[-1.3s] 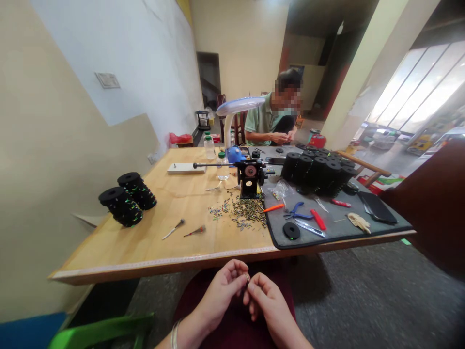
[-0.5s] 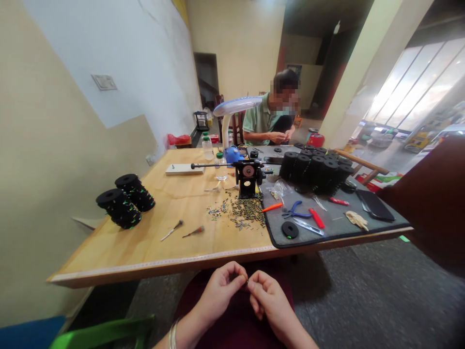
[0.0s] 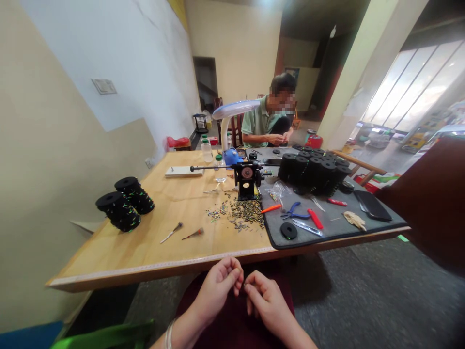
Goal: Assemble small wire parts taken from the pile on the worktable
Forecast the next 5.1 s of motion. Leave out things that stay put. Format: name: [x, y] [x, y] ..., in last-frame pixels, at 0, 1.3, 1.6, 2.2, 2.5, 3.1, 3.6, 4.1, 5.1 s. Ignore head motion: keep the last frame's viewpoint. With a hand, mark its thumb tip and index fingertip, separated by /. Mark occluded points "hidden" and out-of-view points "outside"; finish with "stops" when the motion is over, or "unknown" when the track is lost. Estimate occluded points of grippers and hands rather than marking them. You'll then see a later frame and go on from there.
white-stemmed wire bundle with dark tip: [173, 232] [173, 232] [173, 232] [173, 232] [173, 232] [173, 232] [173, 232] [177, 226] [237, 285]
left hand: [245, 267]/[240, 274] [255, 256]/[249, 262] [231, 246]/[228, 249] [266, 290]/[259, 293] [260, 299]/[254, 300] [231, 275]/[235, 273] [190, 237]/[197, 227] [175, 230]/[176, 222] [242, 282]/[234, 287]
right hand: [244, 282]/[244, 294] [249, 269]/[245, 268] [249, 272]/[253, 282] [261, 263]/[259, 270] [260, 259]/[261, 267] [254, 268]/[257, 277] [253, 272]/[256, 282] unknown

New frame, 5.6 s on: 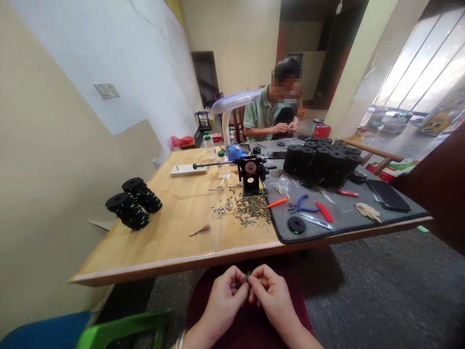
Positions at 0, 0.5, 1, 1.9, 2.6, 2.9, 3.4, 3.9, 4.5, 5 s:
white-stemmed wire bundle with dark tip: [246, 279] [247, 280] [245, 279] [239, 277] [242, 280] [242, 284] [243, 283] [239, 285] [228, 275] [231, 284]
left hand: [252, 281]/[244, 287] [252, 280]/[245, 287] [254, 279]/[249, 277] [247, 273]/[245, 277] [244, 277]/[247, 282] [246, 281]/[250, 286] [250, 282]/[250, 288] [251, 284]/[250, 290] [239, 266]/[240, 267] [250, 278]/[250, 281]
right hand: [248, 275]/[251, 285] [248, 274]/[250, 283] [250, 271]/[254, 280] [247, 279]/[253, 290] [248, 276]/[254, 287] [249, 273]/[253, 282] [255, 269]/[259, 281] [251, 272]/[257, 285] [254, 288]/[259, 291] [254, 283]/[259, 289]

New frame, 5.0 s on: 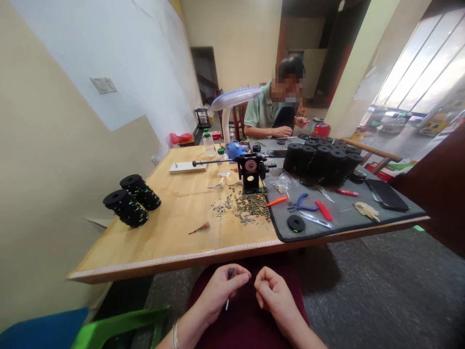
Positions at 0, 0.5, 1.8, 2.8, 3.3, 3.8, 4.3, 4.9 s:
white-stemmed wire bundle with dark tip: [230, 282] [235, 277] [247, 282] [249, 278] [243, 278] stops
right hand: [253, 281]/[258, 287] [248, 279]/[251, 284] [249, 271]/[254, 279] [251, 271]/[253, 280] [253, 268]/[257, 277] [255, 272]/[260, 283] [253, 272]/[258, 283] [253, 269]/[255, 276]

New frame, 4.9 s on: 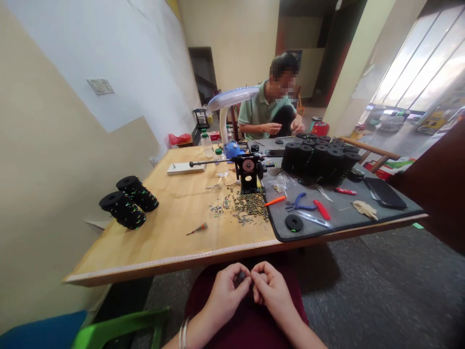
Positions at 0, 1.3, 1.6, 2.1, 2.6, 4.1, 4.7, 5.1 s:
white-stemmed wire bundle with dark tip: [240, 278] [239, 277] [240, 278] [239, 280] [240, 281] [241, 279] [225, 270] [167, 233]
left hand: [252, 277]/[250, 282] [250, 275]/[250, 280] [253, 279]/[251, 281] [249, 279]/[251, 282] [248, 281]/[251, 283] [250, 276]/[252, 280] [240, 261]/[241, 263] [174, 232]/[176, 227]
right hand: [251, 269]/[253, 276] [255, 267]/[257, 276] [259, 264]/[261, 275] [257, 267]/[262, 277] [257, 268]/[262, 278] [255, 268]/[260, 277] [253, 282]/[261, 287] [254, 271]/[258, 279]

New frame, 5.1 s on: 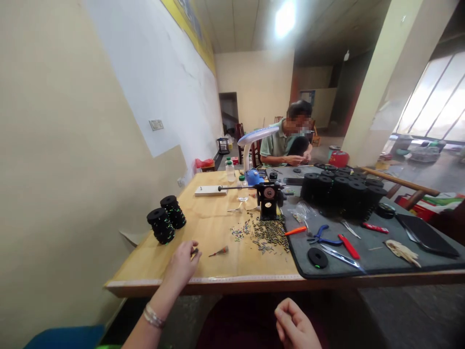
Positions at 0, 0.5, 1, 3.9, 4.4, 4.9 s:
wire bundle with translucent white tuft: hidden hidden hidden [236, 173] [267, 294] [271, 302]
left hand: [200, 252]/[201, 247] [264, 297]/[262, 296] [274, 294]/[268, 306] [240, 178]/[239, 181] [273, 303]/[269, 306] [278, 312]/[274, 318]
right hand: [277, 305]/[280, 319] [272, 303]/[276, 315] [278, 300]/[270, 303] unknown

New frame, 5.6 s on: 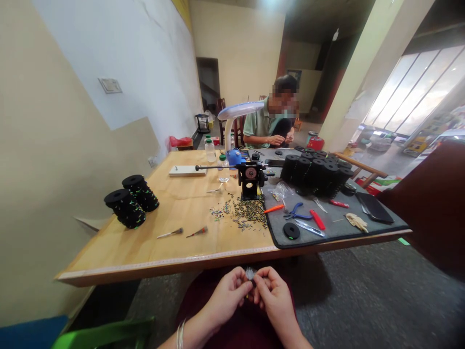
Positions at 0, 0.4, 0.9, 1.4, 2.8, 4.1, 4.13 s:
right hand: [253, 274]/[255, 281] [253, 273]/[255, 280] [255, 272]/[257, 280] [254, 273]/[256, 285] [252, 280]/[255, 292] [260, 272]/[261, 283] [260, 272]/[261, 284]

